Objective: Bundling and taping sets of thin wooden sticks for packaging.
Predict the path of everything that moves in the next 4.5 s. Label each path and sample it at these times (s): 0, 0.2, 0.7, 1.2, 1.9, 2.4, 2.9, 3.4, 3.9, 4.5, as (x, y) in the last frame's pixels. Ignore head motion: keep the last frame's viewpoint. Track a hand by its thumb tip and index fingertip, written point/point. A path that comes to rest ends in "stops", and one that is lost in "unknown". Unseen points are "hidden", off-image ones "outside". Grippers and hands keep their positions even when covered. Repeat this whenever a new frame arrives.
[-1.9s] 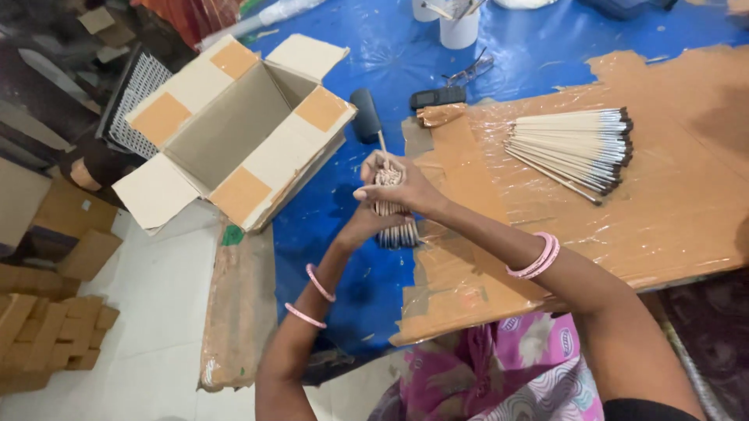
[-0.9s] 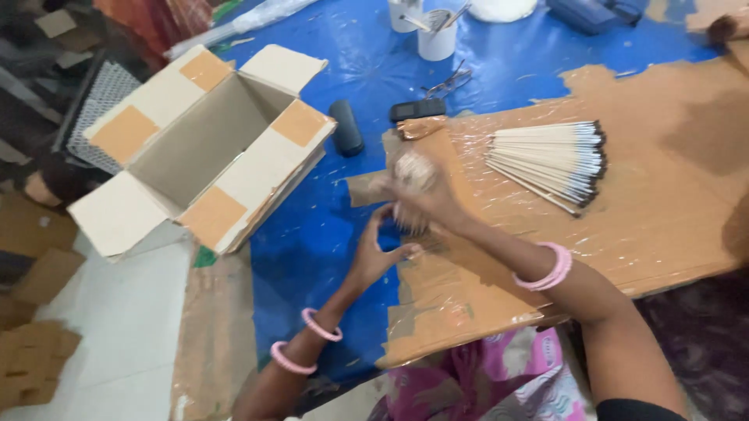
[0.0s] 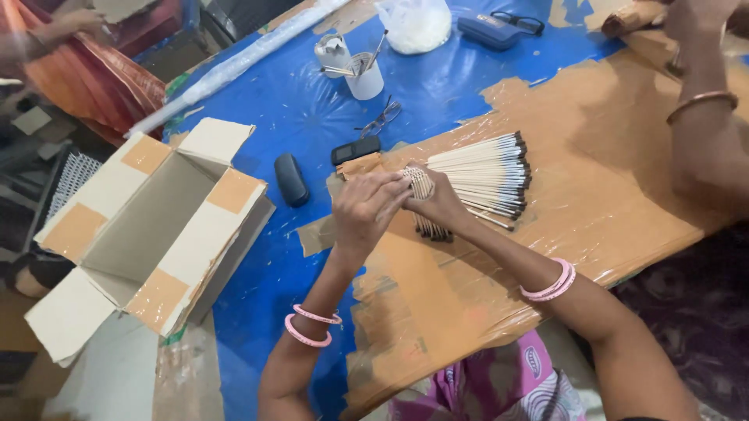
bundle of thin wooden brush sticks: (426, 201) (423, 202) (424, 202) (420, 202) (430, 192) (435, 194) (437, 215) (385, 204) (397, 216) (426, 208)
single thin wooden brush stick: hidden hidden (363, 153) (330, 174) hidden hidden hidden hidden hidden hidden
left hand: (408, 195)/(407, 181) (398, 194)/(399, 184) (378, 165)/(375, 156) (293, 155)/(290, 138) (454, 213)/(437, 179) (437, 224)/(435, 197) (369, 173)/(360, 162) (372, 172)/(362, 153) (369, 162)/(359, 148) (369, 162)/(358, 145)
right hand: (398, 200)/(404, 178) (397, 202)/(402, 170) (394, 202)/(404, 189) (389, 203)/(392, 185) (395, 198)/(409, 187) (400, 188)/(415, 180) (423, 198)/(431, 187) (367, 199)/(373, 190) (370, 167)/(380, 175) (426, 187)/(423, 185)

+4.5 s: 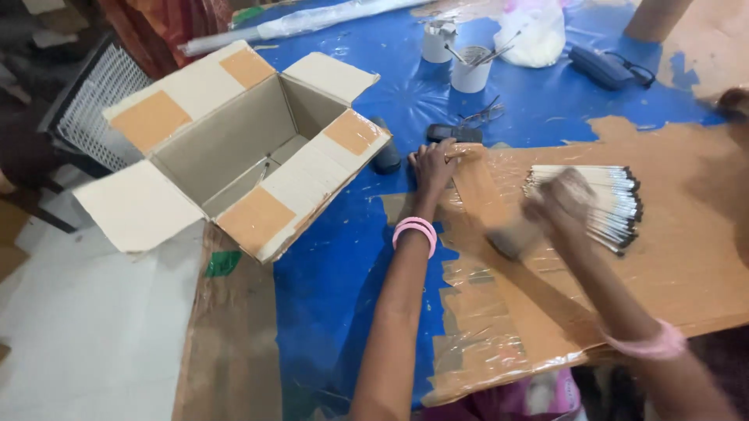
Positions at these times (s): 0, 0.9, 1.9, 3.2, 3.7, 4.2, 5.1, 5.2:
bundle of thin wooden brush sticks: (538, 218) (585, 323) (481, 208) (469, 182) (576, 321) (588, 298) (487, 234) (528, 317)
left hand: (458, 158)/(453, 138) (455, 169)/(451, 148) (453, 167)/(447, 148) (445, 156)/(447, 143) (447, 168)/(442, 147) (449, 174)/(445, 156) (452, 163)/(448, 145) (453, 163)/(446, 145)
right hand: (547, 197)/(544, 194) (574, 310)/(579, 311) (452, 193)/(458, 172) (453, 169)/(456, 158) (553, 322)/(573, 316) (554, 297)/(572, 294) (472, 212)/(470, 201) (502, 322)/(508, 309)

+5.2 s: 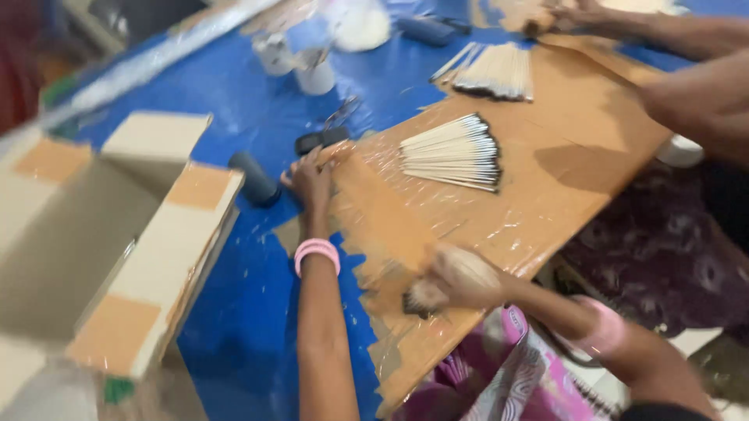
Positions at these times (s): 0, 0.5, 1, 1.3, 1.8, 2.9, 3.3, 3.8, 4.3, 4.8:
bundle of thin wooden brush sticks: (445, 281) (409, 200) (422, 270) (518, 271) (334, 160) (491, 245) (415, 200) (406, 225) (438, 217) (267, 273)
roll of brown packing tape: (332, 153) (327, 157) (326, 155) (333, 157) (316, 165) (332, 155) (332, 157) (328, 149) stops
right hand: (426, 296)/(427, 281) (386, 194)/(401, 198) (401, 267)/(398, 242) (501, 287)/(514, 286) (312, 148)/(318, 143) (470, 247)/(490, 246) (395, 191)/(402, 184) (385, 193)/(392, 204) (423, 215)/(421, 202) (270, 324)/(248, 318)

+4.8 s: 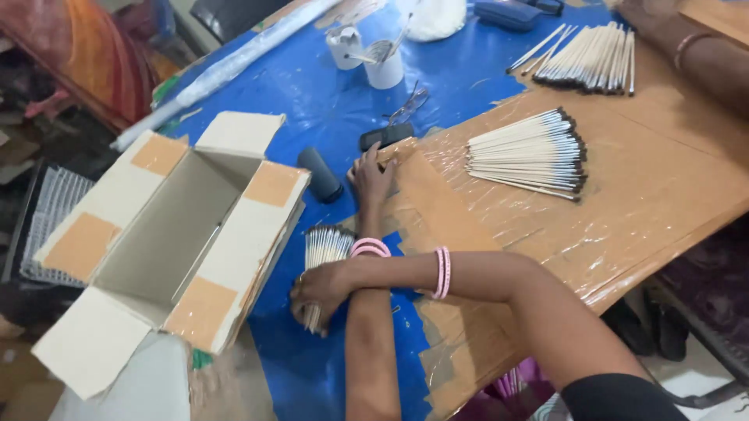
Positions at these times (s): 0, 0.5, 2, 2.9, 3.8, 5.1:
bundle of thin wooden brush sticks: (324, 271) (338, 294) stops
roll of brown packing tape: (396, 151) (399, 153) (446, 227) (427, 220) (432, 229) (453, 243)
left hand: (395, 161)/(377, 143) (397, 162)/(382, 150) (449, 243)/(411, 211) (443, 240)/(395, 207) (444, 237)/(404, 203) (407, 215)/(409, 220)
right hand: (323, 322)/(304, 313) (467, 195)/(478, 208) (442, 196)/(437, 193) (414, 201)/(415, 194) (427, 220)/(425, 210) (494, 266)/(482, 236)

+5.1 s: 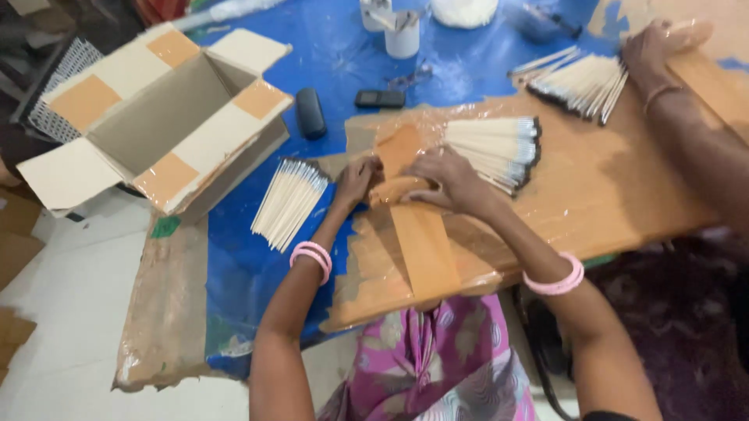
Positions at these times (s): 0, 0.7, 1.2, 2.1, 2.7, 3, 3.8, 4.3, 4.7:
bundle of thin wooden brush sticks: (494, 150) (494, 150) (494, 150) (494, 150) (494, 150) (494, 150) (494, 150) (494, 150) (514, 141)
roll of brown packing tape: (398, 188) (411, 189) (405, 205) (428, 226) (392, 130) (395, 120) (403, 123) stops
left hand: (374, 162)/(377, 169) (399, 193)/(404, 181) (408, 217)/(404, 197) (434, 242)/(425, 214) (396, 137)/(388, 121) (402, 130)/(394, 113) (405, 133)/(400, 111) (401, 134)/(397, 111) (404, 135)/(402, 115)
right hand: (410, 199)/(408, 172) (422, 187)/(421, 174) (419, 206)/(418, 191) (442, 326)/(446, 306) (483, 413)/(464, 395) (482, 414)/(467, 401) (463, 347)/(456, 340) (471, 318)/(447, 307) (478, 166)/(478, 134)

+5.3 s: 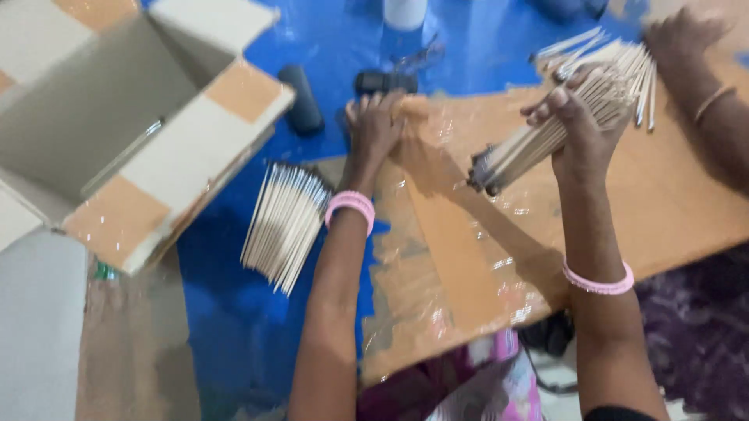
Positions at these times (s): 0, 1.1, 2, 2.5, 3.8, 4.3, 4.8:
bundle of thin wooden brush sticks: (550, 131) (532, 343) (462, 262) (544, 220) (414, 124) (528, 300) (412, 118)
roll of brown packing tape: (404, 109) (408, 94) (399, 97) (396, 110) (396, 107) (405, 93) (390, 105)
left hand: (402, 119)/(401, 93) (406, 107)/(397, 82) (399, 106)/(389, 80) (393, 119)/(384, 95) (393, 113)/(389, 93) (400, 108)/(391, 84) (394, 106)/(390, 90)
right hand: (540, 106)/(543, 89) (517, 381)/(534, 365) (456, 241)/(453, 233) (492, 235)/(505, 228) (399, 95)/(407, 91) (526, 301)/(536, 295) (388, 96)/(394, 86)

